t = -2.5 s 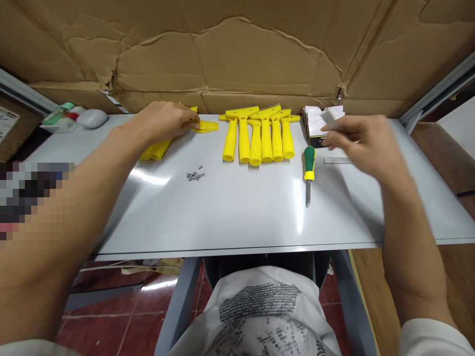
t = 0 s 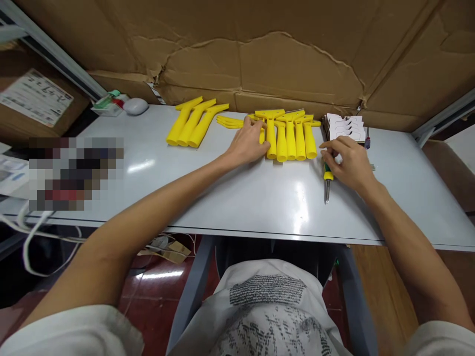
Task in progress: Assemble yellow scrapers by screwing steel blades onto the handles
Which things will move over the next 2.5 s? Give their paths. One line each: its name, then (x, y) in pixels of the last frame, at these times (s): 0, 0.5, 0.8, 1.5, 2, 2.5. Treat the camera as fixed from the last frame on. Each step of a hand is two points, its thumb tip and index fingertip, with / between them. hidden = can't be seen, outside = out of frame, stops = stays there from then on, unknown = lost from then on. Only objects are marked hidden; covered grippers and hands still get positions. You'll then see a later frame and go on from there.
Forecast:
yellow scraper handle: (310, 138) (310, 138) (309, 135) (327, 118) (368, 76) (294, 135)
steel scraper blade: hidden hidden hidden hidden (344, 44) (306, 89)
left hand: (263, 144)/(265, 128) (282, 140)/(273, 125) (289, 162)/(289, 137) (289, 161)/(290, 138) (291, 161)/(292, 138) (299, 131)/(305, 131)
right hand: (323, 152)/(318, 149) (305, 158)/(303, 139) (303, 152)/(303, 141) (340, 129)/(324, 119) (394, 111)/(395, 91) (288, 182)/(282, 180)

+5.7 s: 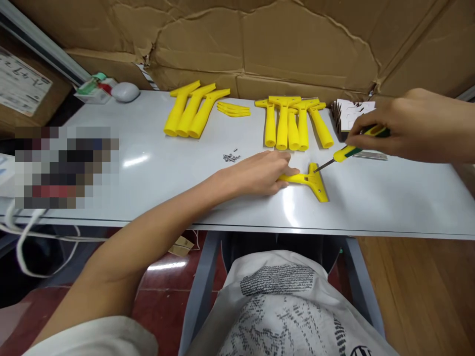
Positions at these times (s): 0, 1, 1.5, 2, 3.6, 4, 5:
green and yellow screwdriver: (350, 149) (349, 143) (350, 146) (348, 146) (375, 172) (367, 169) (355, 168)
right hand: (347, 141)/(350, 134) (348, 140)/(350, 141) (339, 142)/(348, 136) (330, 148)/(339, 137) (380, 171)/(377, 169) (362, 170)/(358, 165) (334, 157)/(356, 141)

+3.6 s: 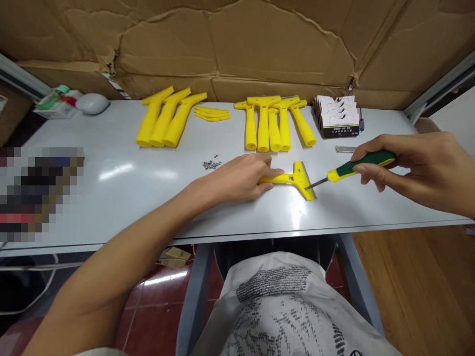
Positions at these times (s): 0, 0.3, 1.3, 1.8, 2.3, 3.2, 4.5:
green and yellow screwdriver: (352, 169) (347, 166) (331, 168) (322, 161) (329, 164) (339, 168) (355, 169)
steel scraper blade: (310, 179) (311, 181) (309, 179) (303, 178) (302, 180) (304, 178) (300, 181)
right hand: (356, 168)/(355, 166) (340, 168)/(338, 162) (309, 157)/(332, 138) (307, 151)/(331, 128) unknown

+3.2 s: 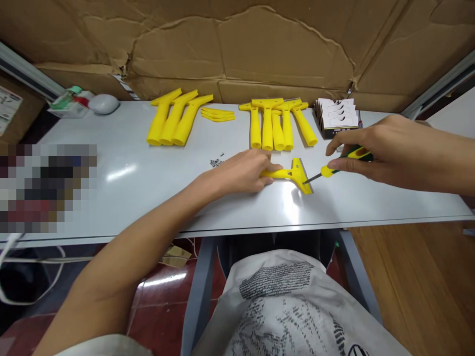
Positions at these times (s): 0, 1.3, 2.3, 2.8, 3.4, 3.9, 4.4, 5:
yellow scraper handle: (285, 174) (283, 176) (273, 137) (278, 140) (282, 155) (276, 163) (276, 161) (271, 170)
green and yellow screwdriver: (340, 165) (356, 166) (355, 169) stops
left hand: (270, 178)/(280, 170) (270, 177)/(281, 173) (255, 143)/(266, 137) (261, 145)/(272, 137) (263, 157)/(279, 150) (263, 167)/(278, 162) (263, 165)/(277, 158) (259, 175)/(270, 173)
right hand: (331, 166)/(323, 150) (365, 177)/(358, 161) (284, 158)/(291, 126) (298, 142)/(300, 146) (294, 146)/(298, 143) (294, 154)/(293, 156) (290, 151)/(293, 146) (288, 165)/(286, 170)

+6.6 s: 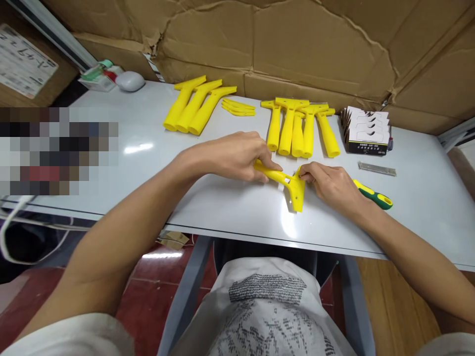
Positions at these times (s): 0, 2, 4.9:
yellow scraper handle: (281, 178) (177, 99) (175, 102)
left hand: (265, 178)/(279, 177) (183, 97)/(179, 92) (244, 116)/(246, 112)
right hand: (308, 174)/(300, 178) (284, 147)/(277, 152) (322, 157)/(324, 166)

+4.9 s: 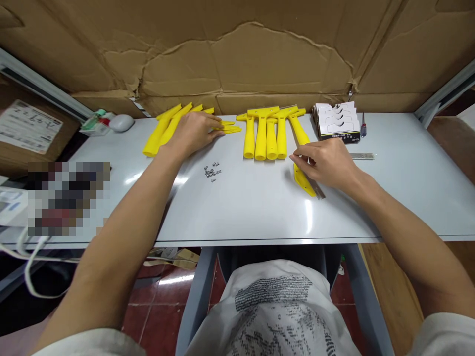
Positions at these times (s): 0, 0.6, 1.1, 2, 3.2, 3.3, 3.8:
yellow scraper handle: (158, 133) (158, 133) (168, 118) (179, 114) (161, 133) stops
steel scraper blade: (317, 188) (317, 188) (317, 188) (317, 188) (298, 172) stops
left hand: (223, 131)/(226, 128) (226, 131)/(229, 128) (194, 119)/(175, 109) (197, 106)/(178, 96) (283, 199)/(290, 185) (266, 201)/(273, 182) (287, 202)/(293, 181)
right hand: (294, 155)/(301, 164) (292, 157)/(300, 165) (292, 158)/(299, 165) (298, 164)/(303, 161) (310, 159)/(305, 162) (308, 160)/(304, 163) (304, 162)/(299, 163)

